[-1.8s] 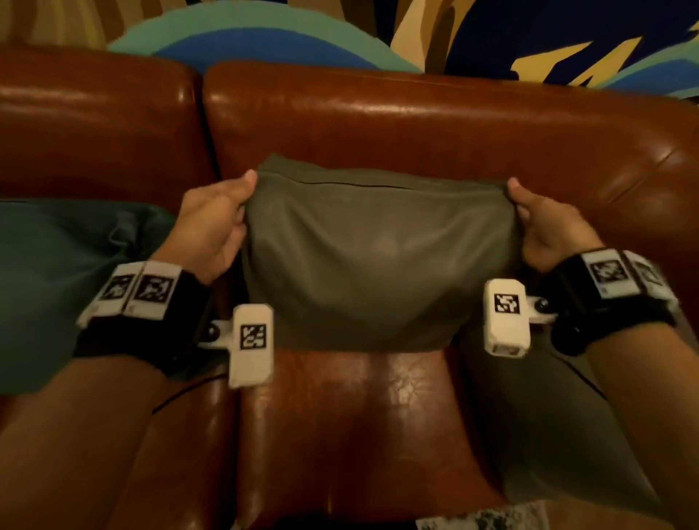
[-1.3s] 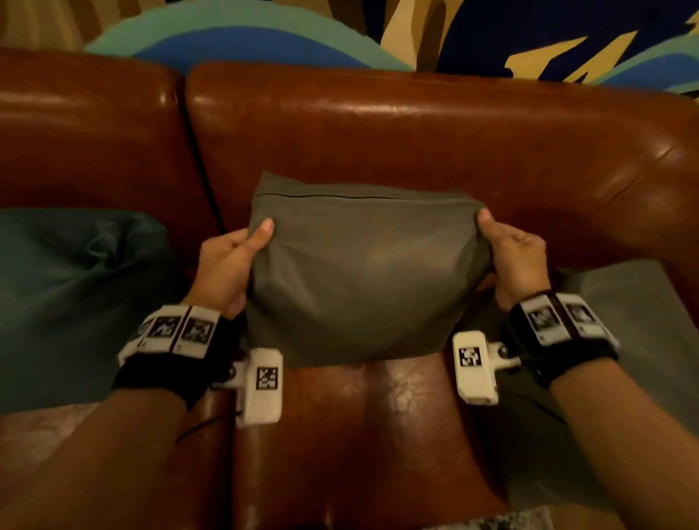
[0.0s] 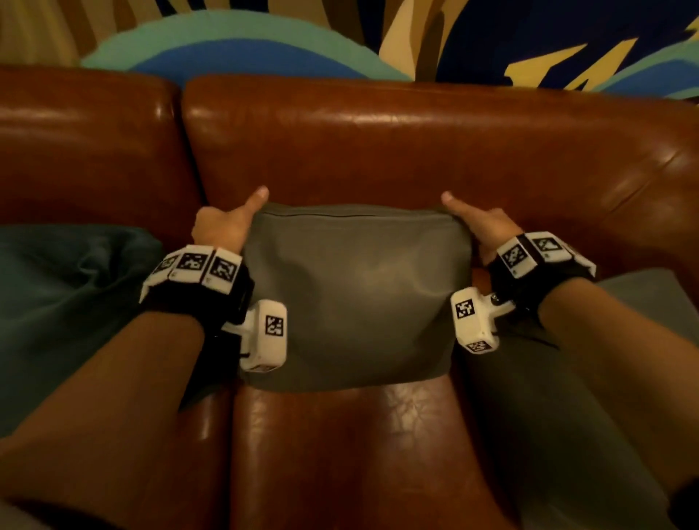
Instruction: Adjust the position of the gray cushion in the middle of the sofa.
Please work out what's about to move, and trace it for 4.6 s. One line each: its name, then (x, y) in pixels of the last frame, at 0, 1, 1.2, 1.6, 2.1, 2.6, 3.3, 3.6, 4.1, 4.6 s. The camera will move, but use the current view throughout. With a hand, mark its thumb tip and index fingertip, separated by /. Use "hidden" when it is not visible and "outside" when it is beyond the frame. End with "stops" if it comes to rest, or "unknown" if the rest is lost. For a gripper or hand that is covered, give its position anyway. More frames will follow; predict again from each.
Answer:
gray cushion: (355, 295) (380, 323) (365, 323) (368, 296) (358, 290) (358, 293) (360, 273) (356, 274) (356, 274) (358, 285)
left hand: (267, 177)/(236, 215) (274, 217)/(274, 248) (283, 257)/(265, 269) (277, 255)/(261, 244) (272, 232)/(269, 257) (269, 234)/(270, 253) (337, 297)/(342, 263) (324, 282)/(299, 238) (306, 342)/(312, 312) (356, 231)/(350, 201)
right hand: (440, 187)/(468, 216) (493, 232)/(475, 244) (447, 259)/(447, 270) (462, 253)/(458, 251) (383, 258)/(391, 227) (347, 277)/(346, 241) (407, 284)/(410, 248) (434, 272)/(451, 241) (413, 323)/(422, 296) (372, 220)/(372, 193)

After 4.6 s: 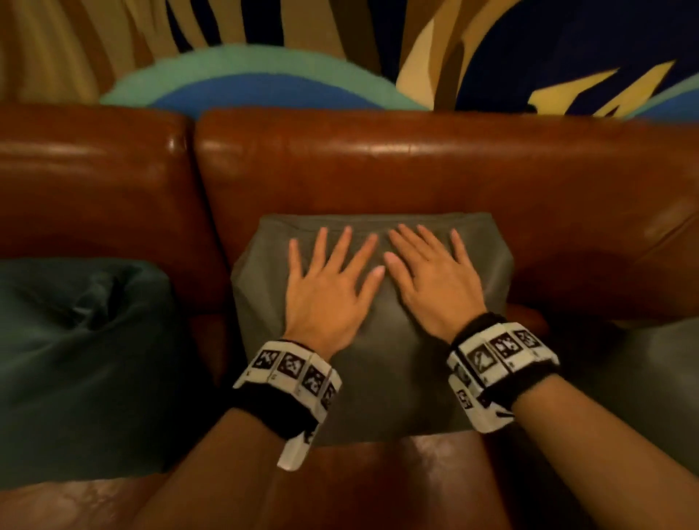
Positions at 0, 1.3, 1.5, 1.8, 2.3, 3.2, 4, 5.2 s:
gray cushion: (374, 326) (381, 341) (391, 334) (383, 345) (383, 340) (384, 371) (376, 327) (376, 339)
left hand: (372, 269)/(366, 236) (269, 331)/(261, 320) (268, 320)/(281, 315) (279, 320)/(279, 323) (241, 225)/(262, 250) (276, 277)/(253, 288) (257, 298)/(262, 311) (350, 282)/(342, 250)
right hand: (390, 258)/(390, 227) (494, 317)/(498, 330) (513, 310)/(499, 310) (509, 316)/(500, 315) (513, 242)/(494, 259) (478, 272)/(480, 295) (498, 279)/(500, 303) (458, 291)/(496, 272)

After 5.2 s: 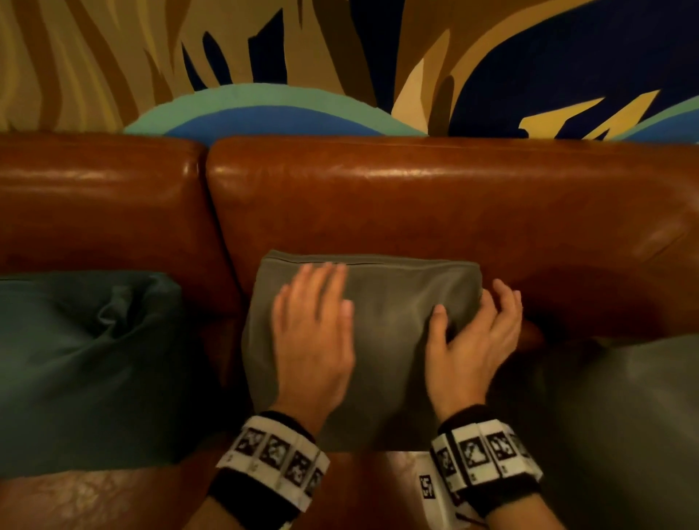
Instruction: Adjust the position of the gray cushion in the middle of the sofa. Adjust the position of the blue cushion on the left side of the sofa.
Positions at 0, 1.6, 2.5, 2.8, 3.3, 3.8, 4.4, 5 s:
gray cushion: (366, 350) (367, 342) (395, 335) stops
teal blue cushion: (90, 369) (90, 369) (90, 369) (90, 369) (84, 376) (43, 389) (83, 379) (96, 364)
left hand: (339, 299)/(334, 269) (278, 304)/(265, 266) (85, 465)/(104, 461) outside outside outside outside outside
right hand: (442, 307)/(479, 289) (442, 281)/(444, 248) (322, 441)/(308, 448) (105, 336)/(99, 338) (90, 317)/(152, 307) (98, 294)/(166, 318) (46, 359)/(122, 319) (144, 324)/(171, 309)

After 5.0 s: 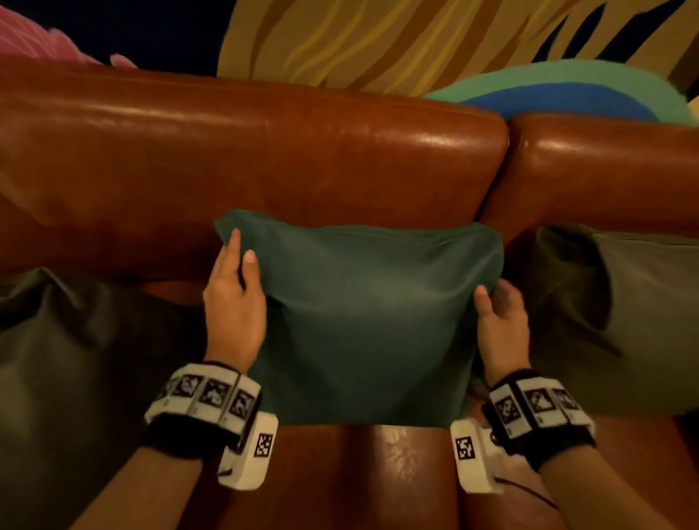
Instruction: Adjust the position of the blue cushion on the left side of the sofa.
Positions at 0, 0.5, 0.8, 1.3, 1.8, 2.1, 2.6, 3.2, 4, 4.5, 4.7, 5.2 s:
teal blue cushion: (363, 322) (356, 312) (361, 313) (355, 314) (353, 313) (357, 321) (362, 336) (363, 334) (369, 326) (370, 326) (378, 315) (389, 316)
left hand: (248, 254)/(235, 233) (330, 283)/(308, 248) (334, 272)/(317, 239) (273, 281)/(245, 249) (249, 298)/(220, 268) (271, 200)/(229, 211) (223, 274)/(210, 258) (221, 273)/(195, 250) (239, 247)/(237, 254) (231, 248)/(240, 270) (233, 226)/(249, 246) (269, 241)/(253, 290)
right hand: (480, 288)/(488, 276) (401, 268)/(401, 237) (424, 255)/(433, 228) (446, 268)/(458, 242) (465, 288)/(474, 261) (470, 200)/(479, 213) (476, 260)/(491, 234) (457, 278)/(462, 253) (514, 259)/(505, 278) (500, 244)/(491, 265) (507, 233)/(491, 248) (510, 241)/(497, 247)

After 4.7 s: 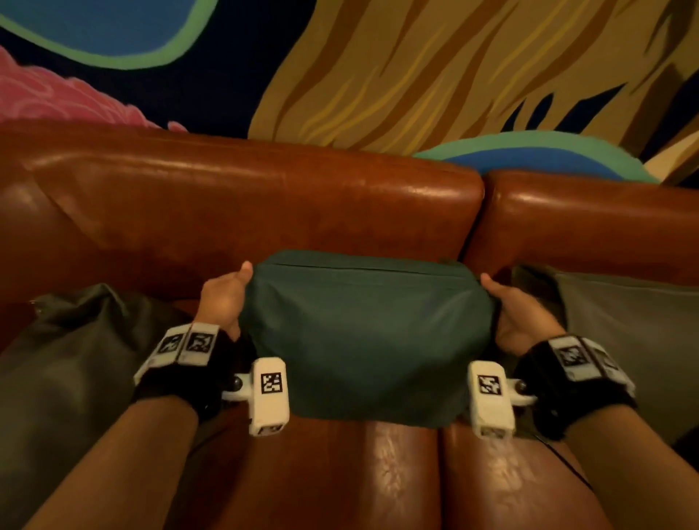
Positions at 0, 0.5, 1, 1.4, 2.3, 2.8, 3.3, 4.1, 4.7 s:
teal blue cushion: (369, 337) (382, 335) (372, 340) (368, 331) (354, 331) (354, 333) (355, 326) (360, 326) (358, 333)
left hand: (250, 257)/(261, 273) (277, 270)/(262, 308) (297, 271)/(280, 287) (278, 269)/(285, 295) (264, 297)/(274, 323) (288, 257)/(274, 262) (288, 242)/(284, 256) (276, 252)/(282, 266) (274, 297)/(269, 314)
right hand: (473, 271)/(463, 283) (472, 277)/(464, 282) (445, 285)/(452, 294) (458, 276)/(456, 278) (452, 304)/(440, 310) (437, 268)/(450, 278) (436, 260)/(443, 271) (462, 270)/(448, 288) (458, 302)/(452, 316)

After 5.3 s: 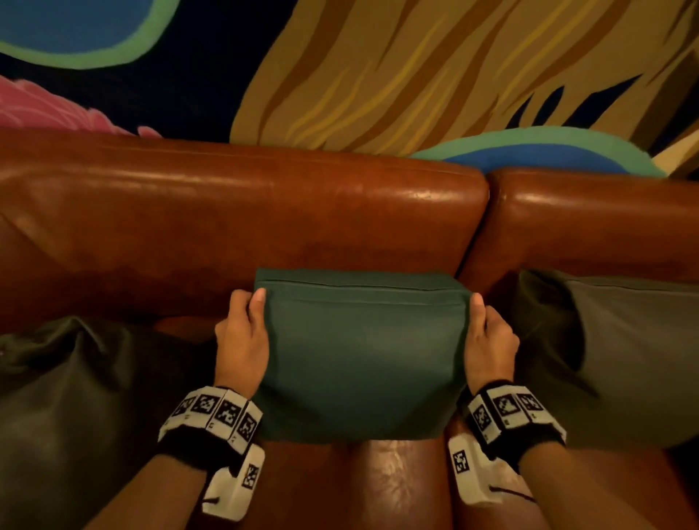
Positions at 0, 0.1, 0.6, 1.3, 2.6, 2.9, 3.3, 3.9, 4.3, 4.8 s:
teal blue cushion: (363, 355) (362, 354) (362, 356) (376, 380) (387, 354) (376, 352) (374, 348) (372, 344) (378, 351) (373, 350)
left hand: (254, 290)/(258, 307) (244, 286)/(260, 306) (286, 257)/(266, 288) (279, 309)/(281, 321) (277, 310)/(281, 318) (270, 296)/(273, 310) (257, 284)/(265, 297) (346, 337)/(334, 297) (275, 326)/(265, 333) (270, 319)/(287, 346)
right hand: (481, 294)/(468, 328) (491, 292)/(466, 307) (439, 271)/(449, 292) (465, 309)/(457, 328) (516, 323)/(498, 354) (481, 289)/(465, 317) (482, 307)/(474, 304) (385, 323)/(386, 293) (469, 327)/(477, 334) (474, 323)/(458, 351)

